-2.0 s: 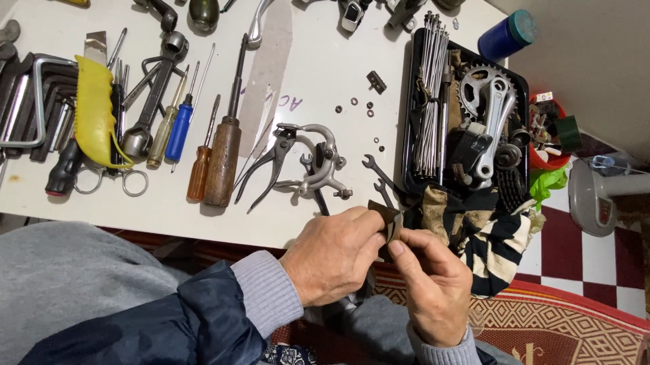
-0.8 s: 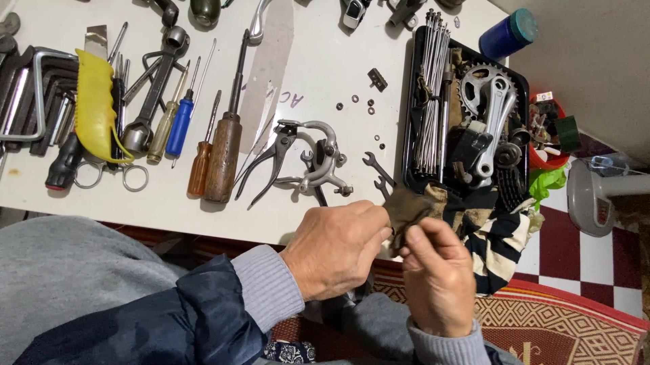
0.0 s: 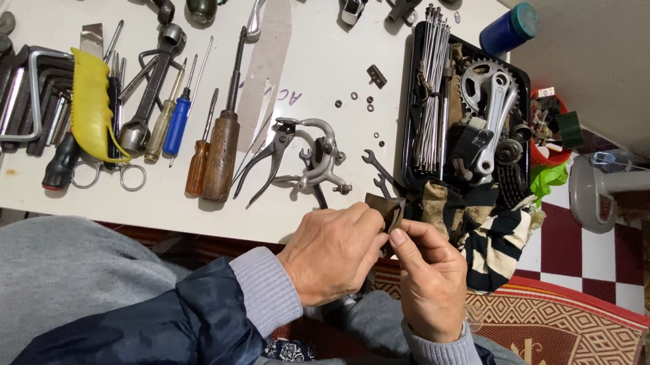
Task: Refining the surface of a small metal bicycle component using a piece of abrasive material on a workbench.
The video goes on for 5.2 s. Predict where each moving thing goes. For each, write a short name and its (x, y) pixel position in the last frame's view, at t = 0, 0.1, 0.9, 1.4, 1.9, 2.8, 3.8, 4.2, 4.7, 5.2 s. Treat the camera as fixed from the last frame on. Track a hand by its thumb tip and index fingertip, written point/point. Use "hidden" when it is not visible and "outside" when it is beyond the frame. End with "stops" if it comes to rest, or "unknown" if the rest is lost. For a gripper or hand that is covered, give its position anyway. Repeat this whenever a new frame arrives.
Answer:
folded piece of sandpaper: (386, 212) (386, 213) (393, 212) (401, 216) (396, 214) (415, 213) (417, 209) (416, 215) (413, 220) (414, 213)
small metal bolt: hidden hidden hidden hidden hidden (392, 215) (396, 229) (394, 222) (384, 217) (388, 220)
left hand: (380, 233)/(370, 237) (379, 236)/(368, 241) (383, 229)/(400, 226) (381, 227)/(389, 232) (376, 221)/(390, 223) (381, 220)/(389, 214) (384, 235)/(398, 233) (380, 226)/(394, 222) (377, 227)/(392, 222) (379, 232)/(393, 228)
right hand: (398, 238)/(393, 228) (397, 241)/(392, 229) (404, 242)/(401, 226) (408, 235)/(405, 225) (399, 237)/(397, 229) (411, 233)/(413, 197) (408, 215)/(400, 208) (404, 220)/(400, 205) (402, 227)/(396, 211) (402, 223)/(394, 210)

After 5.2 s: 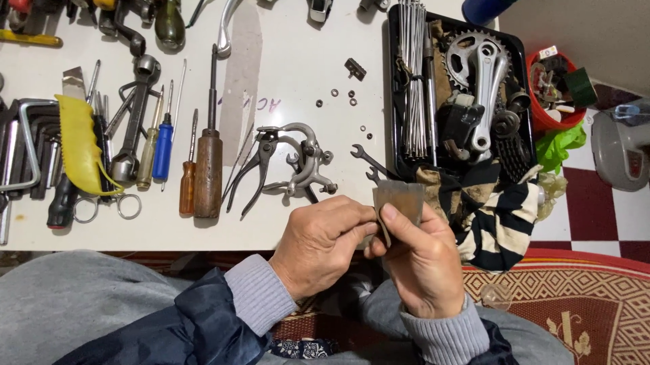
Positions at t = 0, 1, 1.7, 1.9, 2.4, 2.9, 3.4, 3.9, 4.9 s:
folded piece of sandpaper: (400, 205) (412, 212) (398, 213) (397, 206) (396, 208) (395, 214) (414, 211) (396, 215) (407, 206)
right hand: (389, 216)/(380, 204) (397, 217)/(394, 208) (382, 220)/(380, 208) (388, 212)/(384, 204) (383, 218)/(380, 204) (383, 222)/(379, 210) (402, 217)/(398, 206) (384, 219)/(382, 207) (395, 213)/(395, 202)

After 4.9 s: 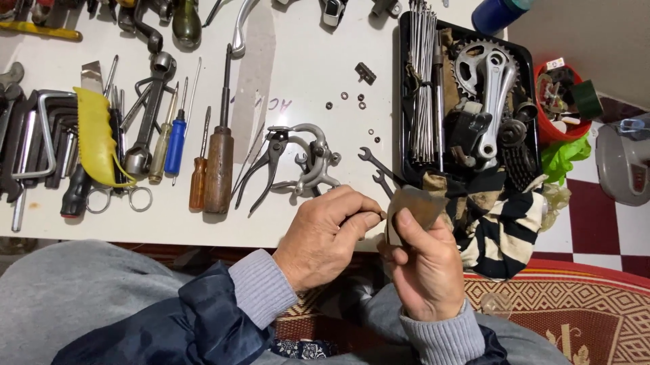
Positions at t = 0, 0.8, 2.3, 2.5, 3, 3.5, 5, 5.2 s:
folded piece of sandpaper: (416, 209) (408, 211) (405, 206) (405, 207) (406, 209) (412, 212) (409, 218) (408, 230)
left hand: (370, 217)/(377, 220) (368, 216)/(373, 214) (364, 220)/(371, 217) (365, 220)/(370, 216) (370, 221)/(368, 221) (366, 222)/(369, 218) (368, 225)/(367, 233) (364, 228)/(370, 232)
right hand: (404, 215)/(404, 204) (390, 219)/(388, 209) (392, 211)/(391, 210) (391, 212)/(388, 209) (397, 214)/(387, 211) (389, 219)/(389, 211) (384, 223)/(386, 221) (381, 235)/(381, 218)

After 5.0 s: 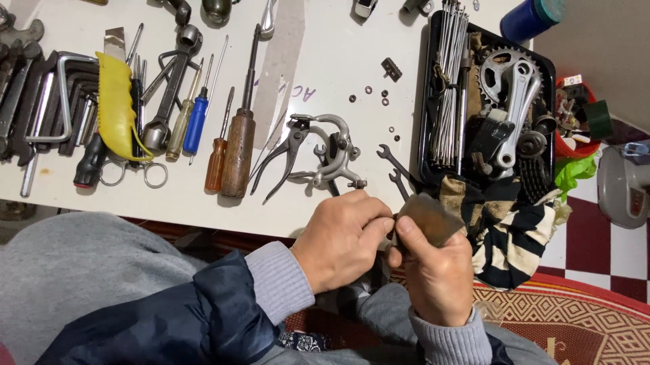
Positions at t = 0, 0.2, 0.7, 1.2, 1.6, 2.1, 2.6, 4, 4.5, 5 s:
folded piece of sandpaper: (431, 220) (427, 231) (424, 234) (427, 225) (426, 239) (431, 238) (439, 226) (457, 209) (522, 240) (401, 222)
small metal bolt: (394, 218) (393, 219) (393, 219) (391, 225) (393, 225) (396, 222) (397, 223) (404, 232) hidden hidden
left hand: (389, 223)/(385, 230) (382, 225)/(386, 229) (382, 222)/(386, 226) (384, 221)/(381, 230) (384, 232)/(390, 242) (384, 224)/(386, 234) (386, 219)/(386, 238) (394, 233)/(389, 237) (375, 201)/(367, 207) (360, 182)/(355, 188)
right hand: (404, 222)/(406, 221) (399, 234)/(399, 217) (394, 237)/(395, 220) (403, 226)/(398, 223) (397, 242)/(393, 230) (398, 233)/(398, 222) (411, 229)/(407, 213) (430, 212)/(430, 212) (488, 244)/(481, 227) (380, 240)/(396, 228)

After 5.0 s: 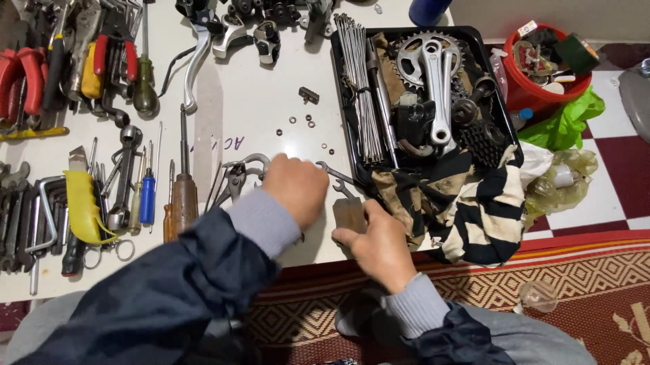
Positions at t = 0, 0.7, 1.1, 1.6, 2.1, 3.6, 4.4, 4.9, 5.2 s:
folded piece of sandpaper: (349, 216) (326, 219) (321, 221) (335, 198) (335, 198) (346, 194) (350, 200) stops
small dark metal nut: (331, 151) hidden hidden hidden (341, 214) (358, 208) hidden hidden hidden
left hand: (309, 187)/(306, 194) (305, 157)/(307, 159) (308, 157)/(306, 157) (328, 211)/(322, 208) (336, 211)/(329, 210) (335, 232)/(347, 213) (334, 240)/(350, 219) (335, 239)/(349, 217) (333, 234)/(341, 222)
right hand: (330, 236)/(350, 223) (319, 229)/(346, 200) (317, 229)/(341, 204) (338, 213)/(330, 209) (348, 215)/(340, 216) (359, 207)/(356, 204) (360, 211)/(355, 213) (360, 216)/(355, 218) (357, 218)/(355, 220)

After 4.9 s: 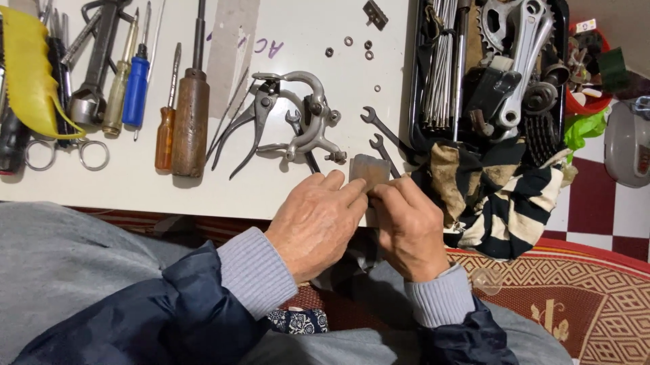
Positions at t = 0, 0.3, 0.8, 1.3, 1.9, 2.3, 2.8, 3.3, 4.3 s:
left hand: (344, 215)/(365, 191) (346, 209)/(355, 196) (344, 206)/(354, 196) (348, 208)/(358, 195) (348, 205)/(352, 201) (349, 202)/(352, 201) (351, 205)/(354, 202) (350, 207)/(354, 200) (347, 210)/(353, 201)

